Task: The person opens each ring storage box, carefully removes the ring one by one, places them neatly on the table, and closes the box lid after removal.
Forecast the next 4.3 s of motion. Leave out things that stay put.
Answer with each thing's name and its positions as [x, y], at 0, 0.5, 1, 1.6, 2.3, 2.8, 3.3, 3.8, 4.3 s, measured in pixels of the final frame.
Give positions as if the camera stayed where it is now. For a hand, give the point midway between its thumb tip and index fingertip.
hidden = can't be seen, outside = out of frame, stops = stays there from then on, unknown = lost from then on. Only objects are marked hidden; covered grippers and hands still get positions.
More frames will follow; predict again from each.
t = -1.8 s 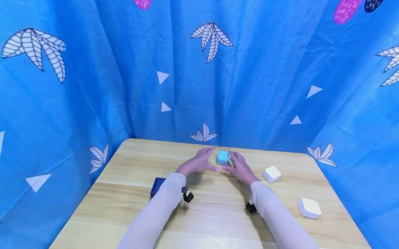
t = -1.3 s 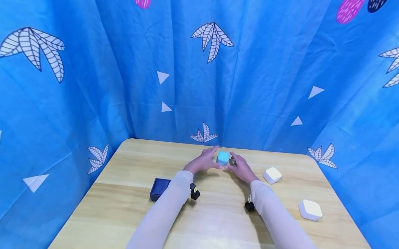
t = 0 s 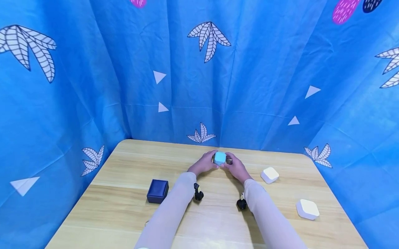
turquoise ring box: [220, 158] [219, 160] [216, 163] [214, 167] [210, 171] [207, 176] [203, 181] [201, 184] [198, 188]
left hand: [216, 158] [215, 160] [213, 164] [210, 168] [206, 173] [202, 177] [200, 182] [197, 186] [194, 191]
right hand: [221, 159] [220, 160] [217, 164] [214, 168] [210, 174] [207, 178] [204, 182] [201, 186] [199, 191]

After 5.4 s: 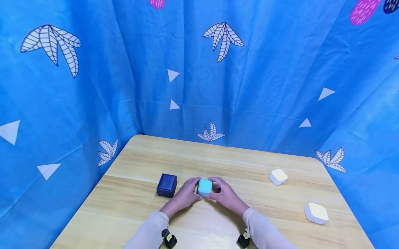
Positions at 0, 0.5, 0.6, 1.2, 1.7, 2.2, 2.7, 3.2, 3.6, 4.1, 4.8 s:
right hand: [204, 188] [204, 187] [204, 187] [205, 186] [205, 183] [207, 178] [208, 175] [210, 176] [211, 181] [203, 190] [202, 191]

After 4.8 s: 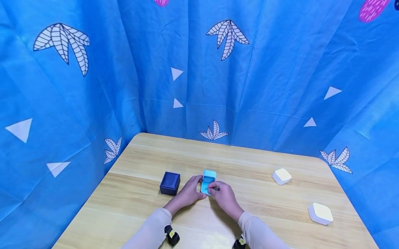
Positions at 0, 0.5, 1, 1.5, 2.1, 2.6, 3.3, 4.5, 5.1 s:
thin metal ring: [208, 189] [207, 189] [208, 188] [208, 189] [207, 199] [204, 209] stops
right hand: [205, 190] [206, 189] [206, 188] [206, 188] [205, 198] [203, 209] [202, 209] [207, 194] [212, 179]

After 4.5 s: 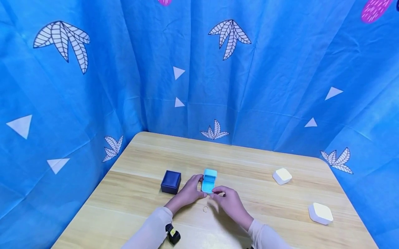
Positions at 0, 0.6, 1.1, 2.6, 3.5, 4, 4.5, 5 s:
right hand: [208, 194] [213, 179] [212, 171] [209, 175] [209, 180] [208, 183] stops

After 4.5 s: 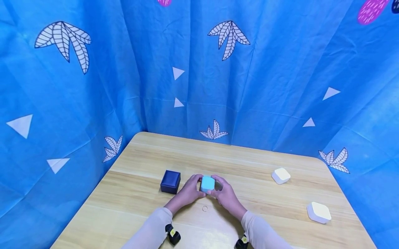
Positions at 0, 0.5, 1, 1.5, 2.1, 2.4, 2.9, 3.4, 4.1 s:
left hand: [203, 186] [203, 187] [204, 183] [206, 180] [217, 177] [223, 177] [237, 177] [255, 178] [267, 173]
right hand: [207, 184] [208, 185] [207, 185] [215, 182] [232, 183] [241, 182] [261, 180] [278, 179] [285, 180]

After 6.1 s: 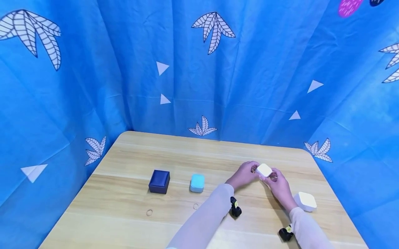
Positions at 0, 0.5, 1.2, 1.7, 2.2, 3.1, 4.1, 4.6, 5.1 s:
small white ring box: [264, 171] [259, 174] [251, 178] [246, 181] [240, 183] [233, 187] stops
left hand: [259, 172] [255, 174] [247, 177] [242, 180] [235, 182] [228, 187] stops
right hand: [264, 173] [260, 177] [252, 179] [247, 181] [240, 184] [233, 188] [232, 186] [235, 183] [232, 185]

